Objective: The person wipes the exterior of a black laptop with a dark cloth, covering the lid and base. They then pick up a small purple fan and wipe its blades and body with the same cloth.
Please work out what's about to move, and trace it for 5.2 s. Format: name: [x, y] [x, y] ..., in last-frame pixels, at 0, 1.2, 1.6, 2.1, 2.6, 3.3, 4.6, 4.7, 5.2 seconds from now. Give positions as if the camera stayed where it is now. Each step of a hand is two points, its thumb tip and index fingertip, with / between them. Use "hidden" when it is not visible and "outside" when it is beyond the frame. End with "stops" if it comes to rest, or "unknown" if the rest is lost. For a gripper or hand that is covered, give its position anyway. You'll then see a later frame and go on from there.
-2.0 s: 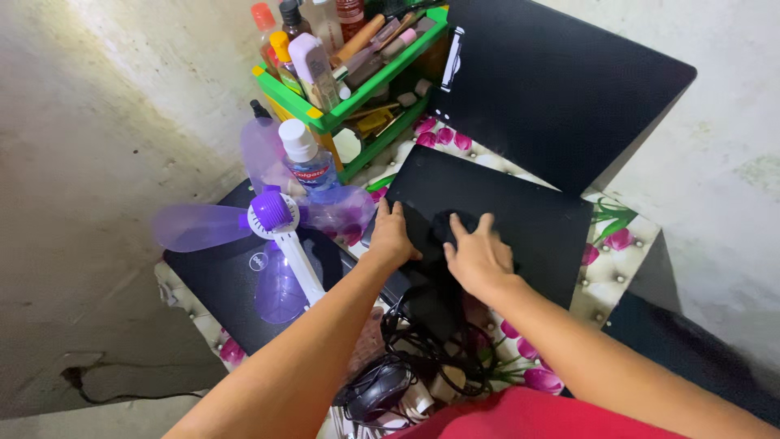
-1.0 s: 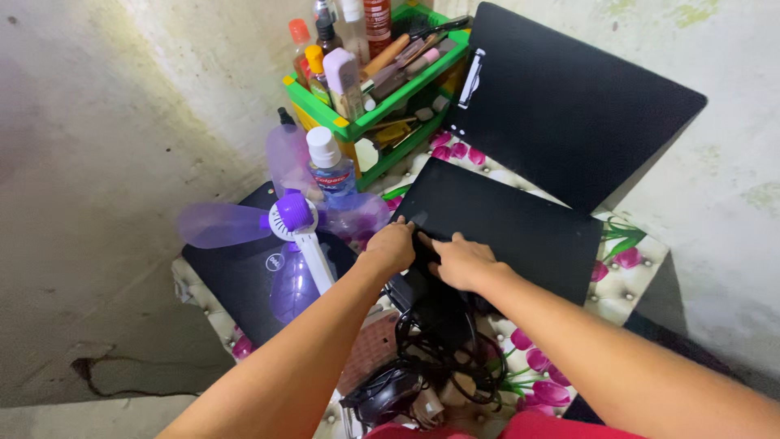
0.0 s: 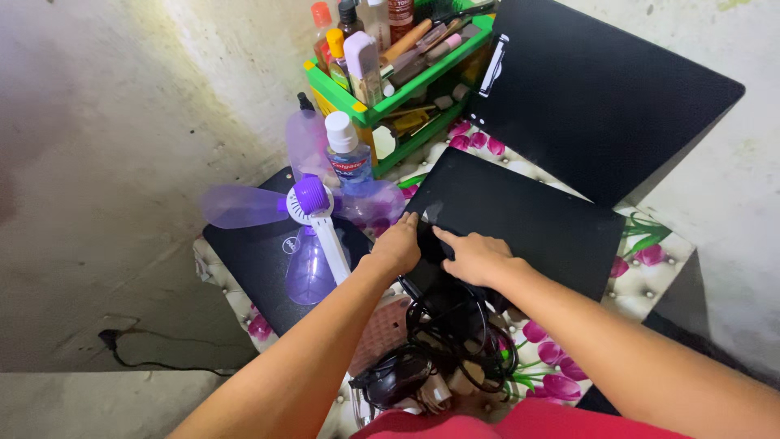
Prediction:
dark cloth: [448, 268] [447, 265] [444, 257] [442, 253] [456, 259] [447, 246] [444, 249] [444, 248] [466, 238]
left hand: [406, 243]/[412, 213] [412, 245]/[416, 218] [411, 249]/[414, 220] [413, 250]/[406, 203] [410, 246]/[411, 218] [418, 228]/[417, 229] stops
right hand: [446, 265]/[435, 227] [442, 262]/[432, 220] [434, 243]/[426, 206] [427, 235]/[426, 200] [450, 262]/[445, 222] [439, 225]/[430, 197] [436, 233]/[428, 204] [435, 227]/[428, 198] [440, 244]/[423, 211]

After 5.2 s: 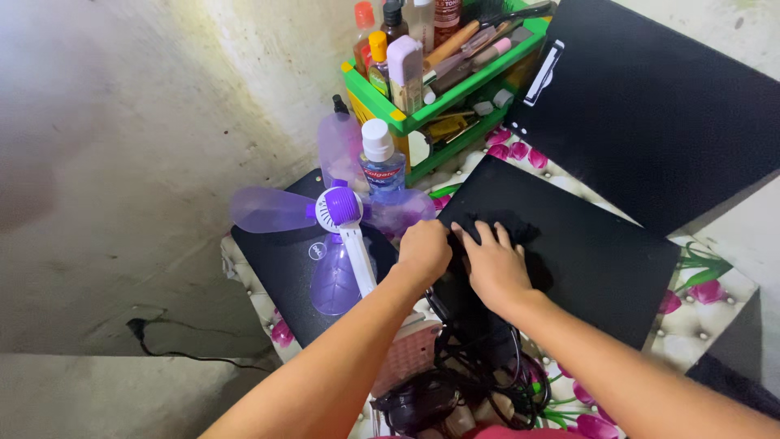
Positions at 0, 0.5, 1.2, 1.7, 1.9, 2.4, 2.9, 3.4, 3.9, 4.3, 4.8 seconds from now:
dark cloth: [500, 259] [545, 274] [491, 261] [492, 268] [490, 263] [490, 258] [487, 255] [495, 262] [487, 259] [494, 252] [527, 222]
left hand: [442, 244]/[444, 240] [444, 265]/[442, 255] [442, 250]/[431, 235] [437, 247]/[426, 225] [439, 242]/[428, 225] [441, 241]/[434, 230] [443, 241]/[434, 229] [437, 247]/[431, 232] [438, 241]/[429, 228] [440, 238]/[434, 233] [451, 236]/[451, 234]
right hand: [471, 262]/[455, 225] [519, 278]/[511, 239] [471, 273]/[442, 249] [485, 290]/[440, 256] [477, 281]/[442, 251] [474, 278]/[439, 249] [467, 280]/[440, 251] [488, 284]/[444, 259] [473, 275]/[435, 250] [483, 267]/[442, 241] [519, 229]/[490, 190]

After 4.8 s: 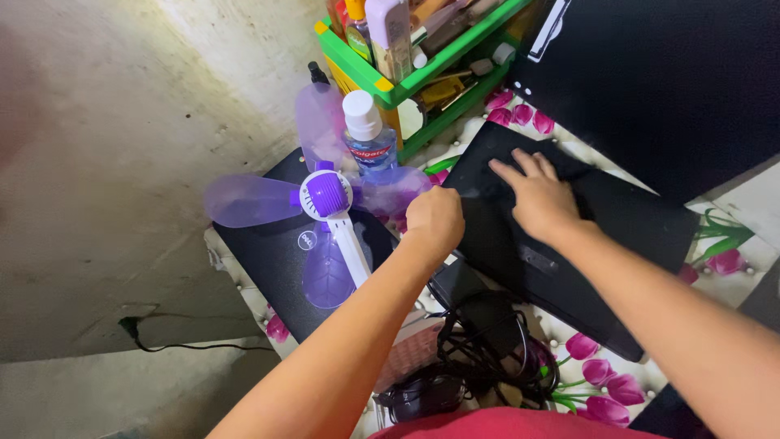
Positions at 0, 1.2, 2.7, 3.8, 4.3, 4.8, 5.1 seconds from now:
black HP laptop: [556, 229] [558, 229] [570, 245] [558, 224] [564, 224] [562, 219] [563, 213]
dark cloth: [533, 198] [529, 206] [664, 261] [659, 344] [646, 338] [649, 311] [643, 307]
left hand: [450, 215]/[449, 213] [460, 229]/[450, 220] [514, 287]/[517, 234] [456, 196]/[433, 215] [475, 199]/[447, 230] [525, 223]/[497, 259] [523, 220]/[504, 249]
right hand: [524, 205]/[491, 163] [510, 212]/[488, 170] [657, 285]/[633, 226] [608, 365]/[637, 294] [616, 335]/[660, 289] [642, 281]/[684, 289] [641, 279]/[678, 293]

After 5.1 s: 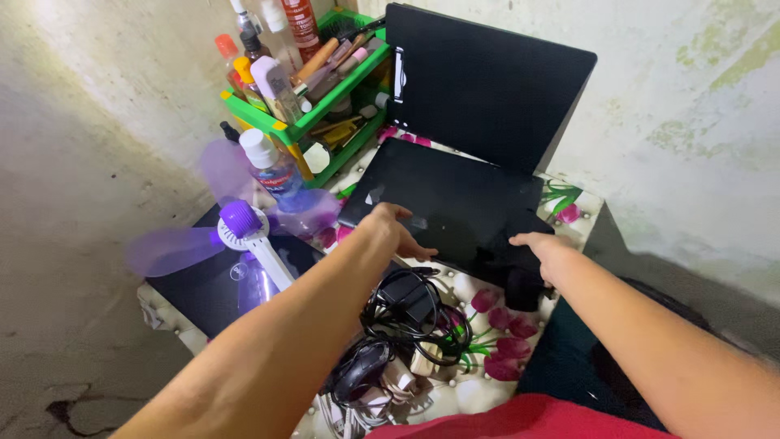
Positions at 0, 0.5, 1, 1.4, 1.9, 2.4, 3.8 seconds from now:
black HP laptop: [441, 206] [437, 197] [434, 191] [436, 190] [435, 181] [426, 180] [415, 167]
dark cloth: [523, 263] [502, 263] [495, 261] [496, 262] [499, 248] [534, 187] [541, 167]
black clipboard: [485, 88] [485, 88] [485, 88] [485, 88] [485, 88] [473, 103] [489, 80]
left hand: [408, 215]/[406, 245] [400, 203]/[395, 235] [391, 216]/[394, 238] [399, 210]/[406, 234] [415, 193]/[417, 208] [413, 167]/[414, 178] [401, 146]/[400, 160]
right hand: [510, 240]/[545, 247] [496, 237]/[509, 242] [494, 238]/[520, 246] [490, 240]/[514, 244] [493, 216]/[501, 232] [533, 166]/[566, 146] [537, 148]/[576, 127]

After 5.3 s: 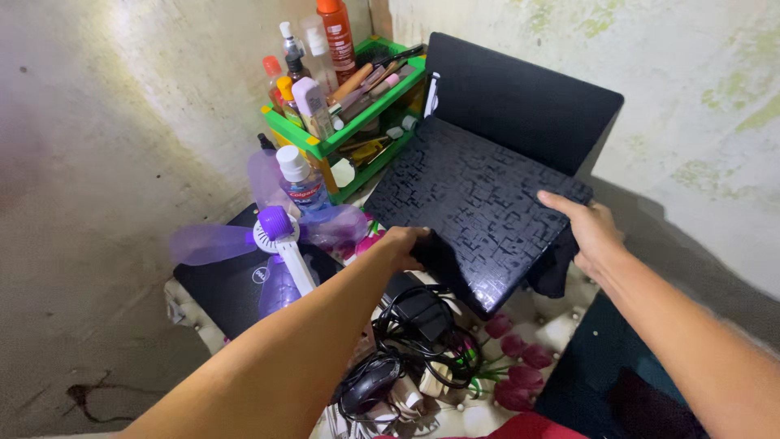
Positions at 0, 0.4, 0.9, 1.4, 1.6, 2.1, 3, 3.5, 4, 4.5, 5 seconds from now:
black HP laptop: [475, 207] [460, 215] [452, 216] stops
dark cloth: [555, 262] [544, 271] [529, 260] [511, 221] [431, 236] [319, 275] [451, 267] [434, 298] stops
small purple and white clip fan: [279, 238] [279, 238] [279, 238] [279, 238] [279, 238] [279, 238] [252, 246] [192, 182] [285, 173] [320, 192] [292, 199]
left hand: [426, 229]/[427, 240] [419, 236]/[415, 249] [420, 229]/[416, 240] [412, 229]/[402, 244] [386, 221]/[391, 230] [285, 277]/[276, 281] [297, 287]/[296, 282] [267, 264]/[253, 241] [289, 265]/[268, 240] [265, 274]/[261, 265] [186, 247]/[276, 245]
right hand: [545, 199]/[547, 198] [528, 212]/[534, 222] [527, 220]/[550, 225] [476, 239]/[486, 201] [436, 260]/[409, 227] [345, 254]/[314, 234] [439, 264]/[427, 246] [351, 225]/[334, 223] [305, 231]/[300, 196] [331, 251]/[332, 220] [308, 255]/[308, 216]

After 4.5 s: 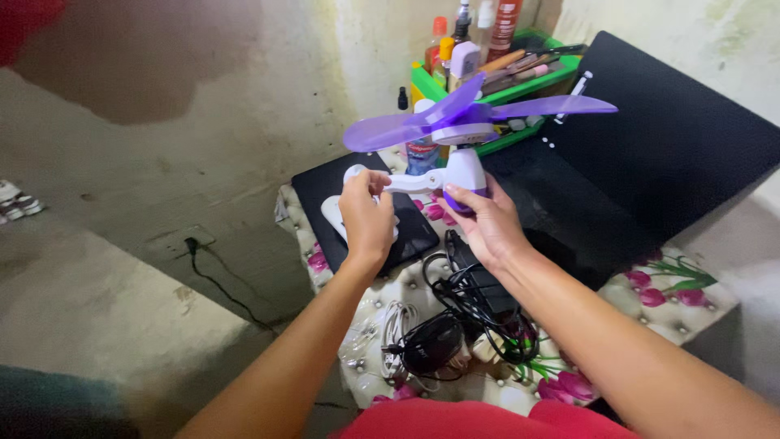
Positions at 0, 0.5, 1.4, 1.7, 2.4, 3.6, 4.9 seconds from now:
dark cloth: [542, 259] [542, 259] [518, 258] [529, 261] [523, 217] [491, 252] [477, 264]
small purple and white clip fan: [458, 140] [427, 140] [433, 179] [443, 183] [459, 199] [462, 200] [465, 196]
left hand: [384, 192]/[383, 184] [341, 142]/[402, 171] [436, 208]/[430, 195] [447, 208]/[443, 199] [444, 232]/[455, 206] [429, 211]/[448, 210] [429, 216]/[450, 223]
right hand: [452, 191]/[459, 168] [424, 191]/[433, 160] [497, 247]/[491, 231] [525, 273]/[533, 244] [523, 198]/[529, 175] [473, 232]/[460, 214] [454, 230]/[446, 219]

